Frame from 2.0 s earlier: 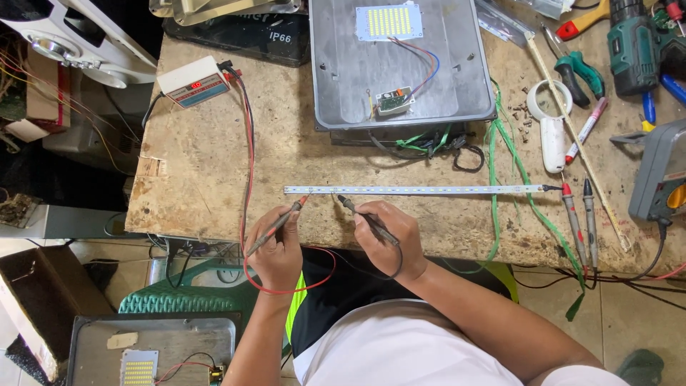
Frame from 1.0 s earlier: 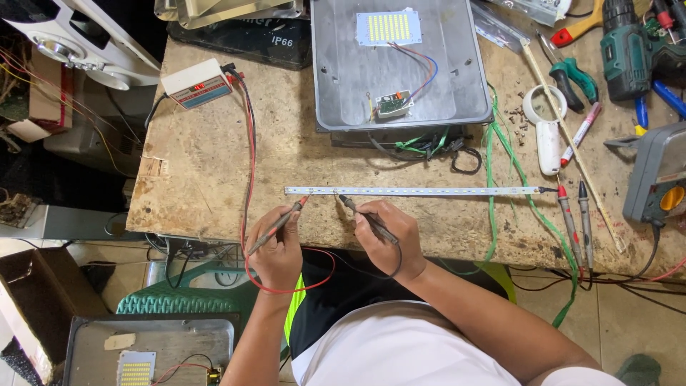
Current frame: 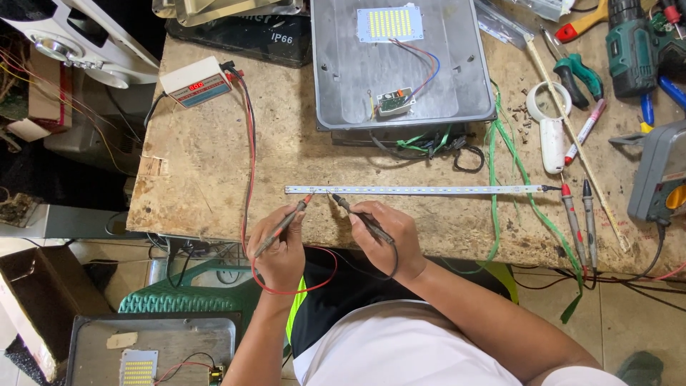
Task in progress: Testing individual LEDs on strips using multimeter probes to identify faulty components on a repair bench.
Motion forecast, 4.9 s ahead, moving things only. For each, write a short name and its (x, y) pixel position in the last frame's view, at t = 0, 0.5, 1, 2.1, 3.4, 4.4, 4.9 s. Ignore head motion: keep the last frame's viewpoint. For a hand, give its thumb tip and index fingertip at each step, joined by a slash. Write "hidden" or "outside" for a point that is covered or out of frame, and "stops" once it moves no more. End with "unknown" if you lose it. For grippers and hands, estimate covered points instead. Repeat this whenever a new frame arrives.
red-tipped grey test probe: (282, 225) (286, 224) (285, 225) (292, 225) (291, 227) (209, 248) (98, 243)
black-tipped grey test probe: (362, 219) (363, 219) (362, 218) (370, 220) (373, 221) (331, 236) (193, 187)
left hand: (302, 210)/(295, 210) (306, 209)/(299, 206) (304, 209)/(297, 206) (314, 211)/(307, 211) (312, 212)/(304, 212) (227, 231)/(216, 226) (97, 222)/(93, 211)
right hand: (351, 216)/(352, 210) (352, 214)/(350, 208) (354, 213)/(351, 207) (361, 213)/(359, 210) (360, 217)/(358, 212) (309, 251)/(311, 241) (212, 211)/(170, 191)

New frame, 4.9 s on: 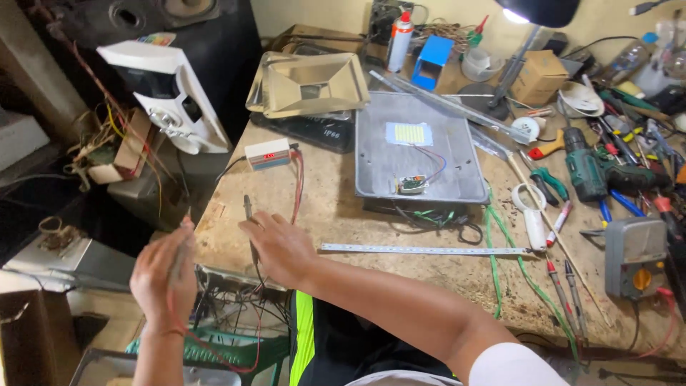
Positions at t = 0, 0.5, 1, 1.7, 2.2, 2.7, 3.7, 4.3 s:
red-tipped grey test probe: (179, 255) (221, 246) (220, 239) stops
black-tipped grey test probe: (251, 227) (264, 232) stops
left hand: (184, 238)/(185, 229) (211, 243)/(225, 225) (389, 255)/(383, 243) (402, 249)/(391, 240) (407, 250)/(397, 245) (390, 268)/(382, 257) (372, 278)/(366, 270) (389, 267)/(384, 261)
right hand: (269, 245)/(242, 223) (363, 275)/(358, 271) (504, 271)/(503, 259) (473, 143)/(468, 140) (469, 156)/(467, 145) (490, 135)/(487, 126) (480, 131)/(486, 129) (478, 139)/(482, 149)

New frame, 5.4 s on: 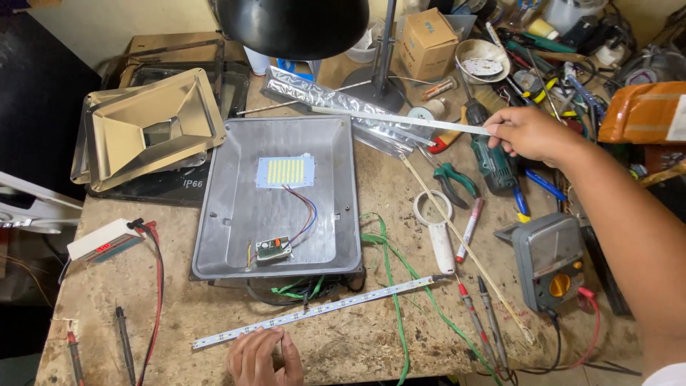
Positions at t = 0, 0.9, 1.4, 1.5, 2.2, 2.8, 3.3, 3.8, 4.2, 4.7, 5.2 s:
white LED strip: (405, 120) (349, 293) (307, 322) (307, 322) (303, 322) (319, 319) (334, 318) (318, 312) (320, 317) (328, 313) (340, 344)
left hand: (288, 336)/(281, 332) (243, 310)/(257, 275) (211, 336)/(203, 303) (206, 339)/(192, 307) (163, 337)/(174, 319) (175, 339)/(188, 320) (210, 340)/(206, 333) (185, 343)/(190, 344) (176, 345)/(188, 347) (181, 341)/(193, 350) (192, 343)/(208, 333)
right hand: (493, 130)/(483, 134) (496, 307)/(482, 294) (446, 325)/(436, 306) (444, 322)/(436, 304) (428, 330)/(437, 314) (454, 313)/(448, 296) (464, 295)/(465, 283) (452, 299)/(451, 291) (459, 292)/(452, 290) (467, 293)/(458, 288) (478, 354)/(470, 338)

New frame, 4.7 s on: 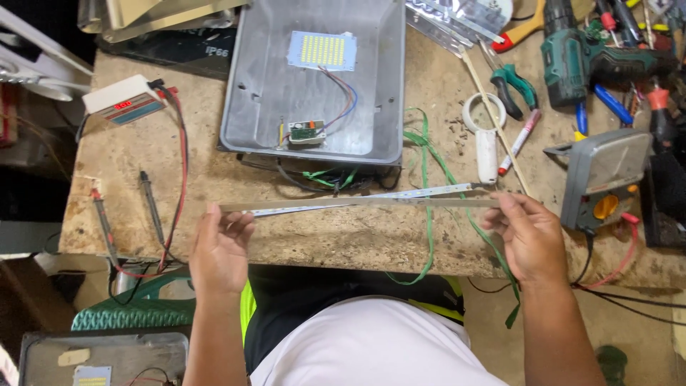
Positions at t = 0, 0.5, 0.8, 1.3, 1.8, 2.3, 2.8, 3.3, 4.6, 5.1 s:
red-tipped grey test probe: (104, 223) (104, 223) (104, 223) (104, 223) (104, 223) (104, 223) (104, 223) (98, 220) (368, 261) (385, 249)
black-tipped grey test probe: (152, 207) (152, 207) (152, 207) (152, 207) (152, 207) (152, 207) (152, 207) (152, 207) (504, 269) (494, 272)
white LED strip with black connector: (359, 199) (359, 199) (359, 232) (327, 209) (322, 190) (362, 201) stops
white LED strip: (359, 202) (372, 231) (361, 218) (321, 223) (329, 202) (331, 218) (325, 215) (308, 211) stops
left hand: (210, 207)/(222, 217) (222, 211)/(236, 205) (227, 185)/(235, 173) (210, 197)/(195, 185) (209, 196)/(199, 185) (210, 206)/(201, 194) (162, 205)/(144, 197) (96, 243)/(80, 237) (385, 262)/(391, 252) (407, 247)/(408, 239)
right hand: (506, 200)/(496, 195) (500, 260)/(495, 245) (477, 259)/(469, 244) (412, 271)/(412, 246) (422, 229)/(424, 212) (433, 256)/(429, 236) (405, 256)/(401, 236) (195, 219)/(197, 219) (486, 258)/(484, 248) (469, 256)/(467, 253)

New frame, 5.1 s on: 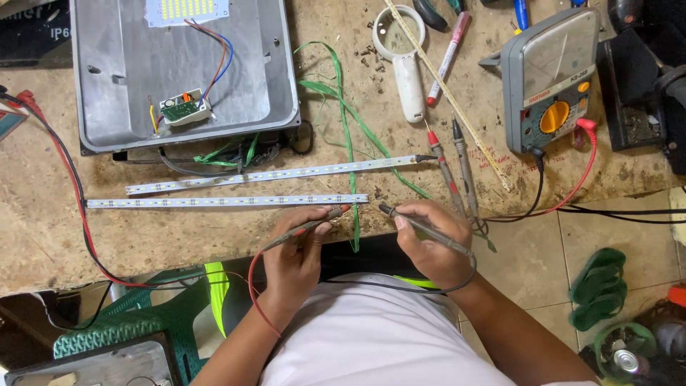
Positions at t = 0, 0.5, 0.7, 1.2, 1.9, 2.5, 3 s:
red-tipped grey test probe: (307, 226) (314, 227) (316, 225) (320, 229) (319, 233) (323, 238) (314, 243)
left hand: (323, 221)/(322, 212) (335, 221)/(333, 211) (338, 221)/(335, 212) (339, 223)/(336, 215) (341, 226)/(337, 215) (344, 231)/(341, 221) (330, 238)/(334, 223)

